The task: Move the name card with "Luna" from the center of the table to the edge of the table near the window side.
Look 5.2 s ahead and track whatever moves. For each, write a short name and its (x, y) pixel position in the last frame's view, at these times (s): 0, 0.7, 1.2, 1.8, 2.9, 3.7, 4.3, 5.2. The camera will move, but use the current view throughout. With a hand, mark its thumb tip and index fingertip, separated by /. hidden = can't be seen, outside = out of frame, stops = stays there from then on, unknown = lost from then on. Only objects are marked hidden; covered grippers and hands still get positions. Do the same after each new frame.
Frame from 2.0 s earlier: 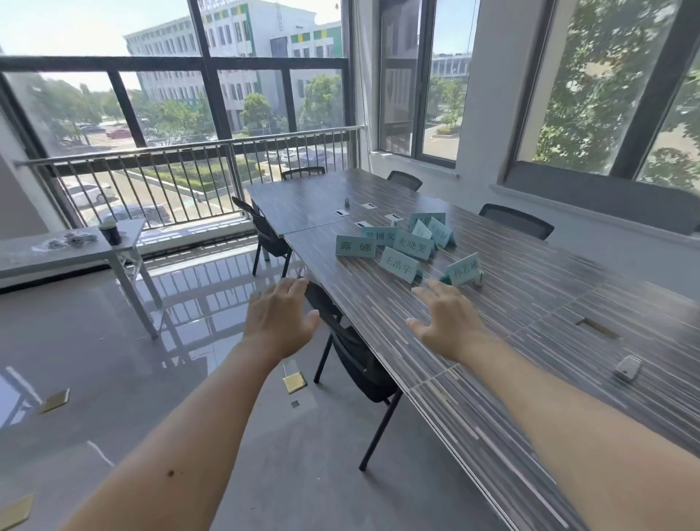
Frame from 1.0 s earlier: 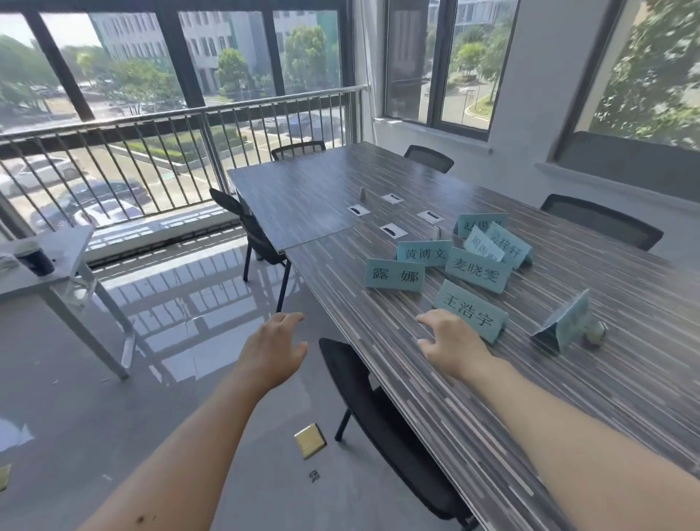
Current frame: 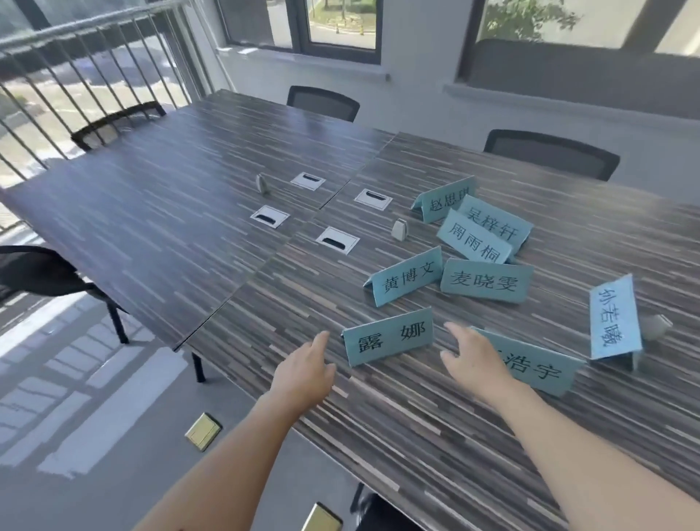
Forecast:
teal name card 露娜 (Luna): (388, 336) (334, 316) (68, 316) outside outside outside (83, 113) (144, 140)
left hand: (328, 360)/(324, 328) (290, 309)/(299, 302) outside/(5, 319) outside outside outside (67, 92)/(74, 92) (155, 115)/(156, 120)
right hand: (445, 352)/(448, 324) (361, 297)/(361, 288) (93, 283)/(86, 281) outside outside outside (76, 103)/(81, 104) (119, 128)/(124, 133)

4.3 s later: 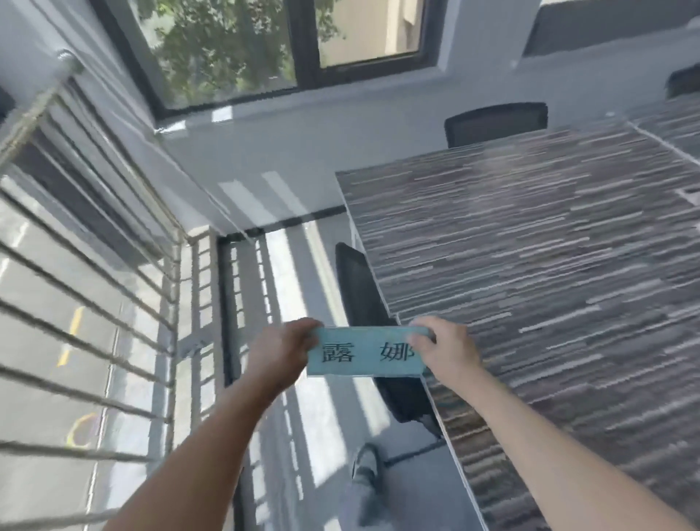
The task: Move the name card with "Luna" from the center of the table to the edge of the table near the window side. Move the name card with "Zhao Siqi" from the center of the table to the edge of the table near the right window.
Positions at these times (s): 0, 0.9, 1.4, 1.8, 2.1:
teal name card 露娜 (Luna): (366, 351) (450, 305) stops
left hand: (313, 337)/(320, 326) (438, 253)/(446, 259) (418, 227)/(429, 227) (353, 172)/(359, 172) (324, 133)/(329, 133)
right hand: (410, 334)/(407, 328) (477, 310)/(486, 312) (467, 323)/(490, 328) (409, 215)/(422, 213) (383, 156)/(390, 156)

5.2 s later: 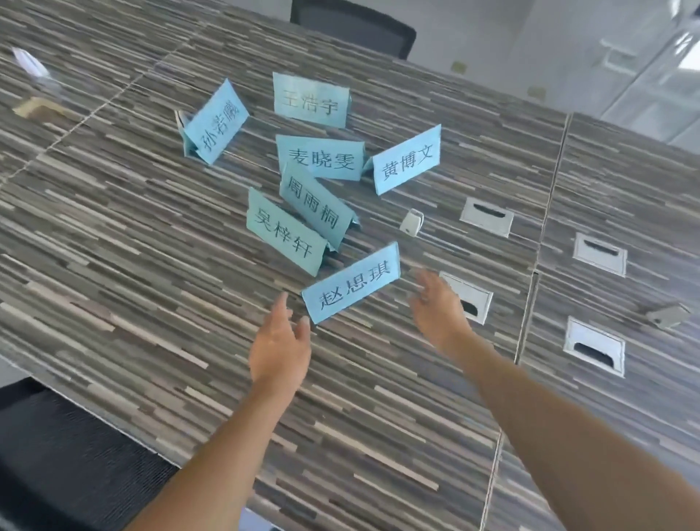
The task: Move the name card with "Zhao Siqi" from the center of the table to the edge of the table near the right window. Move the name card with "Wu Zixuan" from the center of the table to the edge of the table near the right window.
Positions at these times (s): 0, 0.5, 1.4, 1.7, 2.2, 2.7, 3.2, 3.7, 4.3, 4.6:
teal name card 赵思琪 (Zhao Siqi): (352, 284) (353, 286) (482, 520) outside outside outside outside outside hidden hidden
left hand: (304, 314)/(282, 290) (308, 293)/(306, 277) outside/(420, 512) outside outside outside outside outside (262, 465)/(262, 436) (203, 355)/(206, 332)
right hand: (414, 295)/(419, 269) (397, 256)/(392, 246) (581, 498)/(561, 483) outside outside outside outside outside (436, 437)/(423, 417) (377, 352)/(368, 336)

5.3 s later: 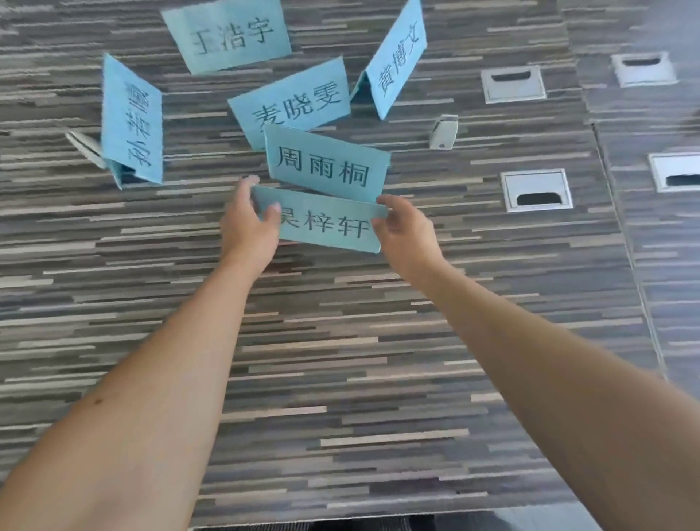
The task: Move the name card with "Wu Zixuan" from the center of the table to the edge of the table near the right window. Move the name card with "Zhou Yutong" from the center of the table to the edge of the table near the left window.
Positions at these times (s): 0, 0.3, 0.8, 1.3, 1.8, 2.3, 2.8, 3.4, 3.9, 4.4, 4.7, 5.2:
teal name card 吴梓轩 (Wu Zixuan): (319, 220) (344, 263) (349, 425) (297, 411) (301, 400) (301, 400) (301, 400) (301, 400) (301, 400) hidden hidden hidden
teal name card 周雨桐 (Zhou Yutong): (326, 165) (326, 165) (326, 165) (326, 165) (326, 165) (326, 165) (326, 181) (130, 301) outside outside outside outside
left hand: (276, 206)/(259, 179) (291, 249)/(282, 234) (267, 463)/(272, 447) (200, 446)/(207, 435) (192, 430)/(193, 395) (224, 204)/(220, 173) (272, 149)/(275, 128) outside outside outside outside outside
right hand: (382, 217)/(383, 196) (419, 255)/(410, 241) (444, 448)/(433, 417) (363, 435)/(358, 409) (391, 442)/(393, 394) (392, 235)/(394, 212) (379, 170)/(376, 159) (143, 279)/(137, 267) outside outside outside outside

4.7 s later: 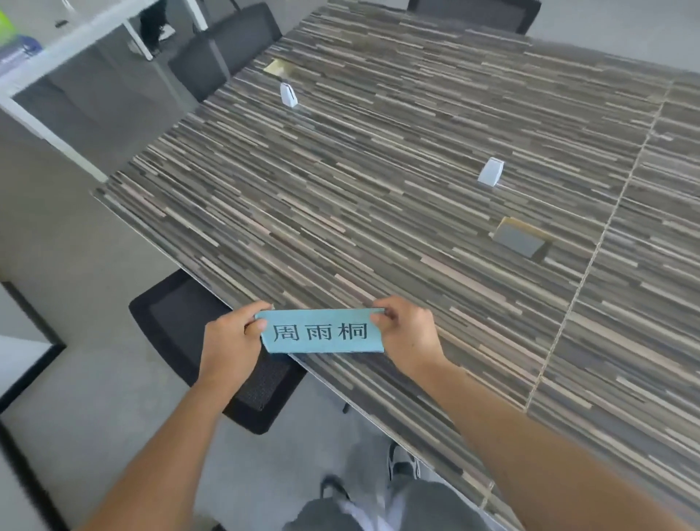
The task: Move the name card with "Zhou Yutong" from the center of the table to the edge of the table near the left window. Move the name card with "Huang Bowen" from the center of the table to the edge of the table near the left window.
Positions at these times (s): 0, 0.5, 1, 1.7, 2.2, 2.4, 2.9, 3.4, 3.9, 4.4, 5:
teal name card 周雨桐 (Zhou Yutong): (322, 331) (316, 291) (330, 302) (386, 311) (386, 311) hidden hidden hidden hidden hidden hidden
left hand: (259, 322)/(269, 308) (260, 245)/(273, 235) (252, 249)/(263, 230) (60, 215)/(72, 210) (13, 149)/(23, 146) (38, 116)/(48, 114) (89, 48)/(98, 48) outside outside outside outside
right hand: (382, 315)/(376, 307) (344, 284)/(348, 278) (327, 293)/(344, 279) (151, 207)/(163, 199) (64, 135)/(78, 134) (84, 110)/(94, 110) (127, 48)/(136, 51) outside outside outside outside

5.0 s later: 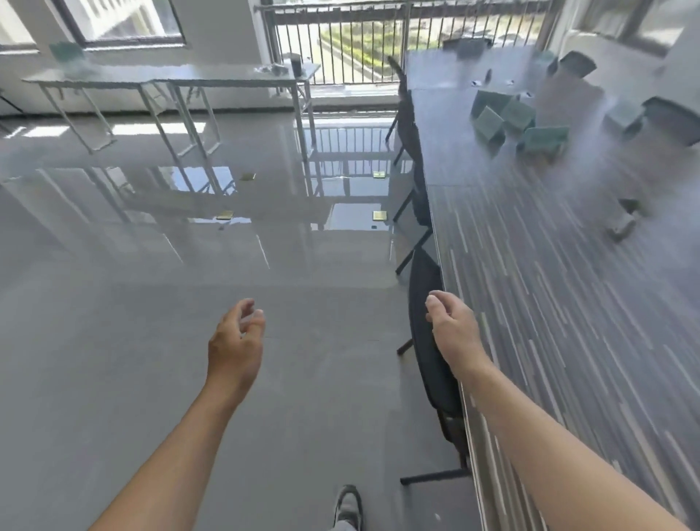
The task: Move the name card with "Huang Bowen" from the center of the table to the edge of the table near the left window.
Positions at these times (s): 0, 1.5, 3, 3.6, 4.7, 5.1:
teal name card 黄博文 (Huang Bowen): (491, 103) (491, 103) (491, 103) (483, 92) (393, 50) (392, 47)
left hand: (259, 314)/(255, 302) (362, 91)/(362, 90) (469, 84)/(472, 82) (473, 83)/(478, 82) (386, 43)/(389, 44) (386, 41)/(387, 39)
right hand: (432, 298)/(426, 292) (437, 101)/(436, 104) (499, 83)/(505, 85) (498, 84)/(501, 86) (405, 44)/(404, 43) (404, 42)/(403, 42)

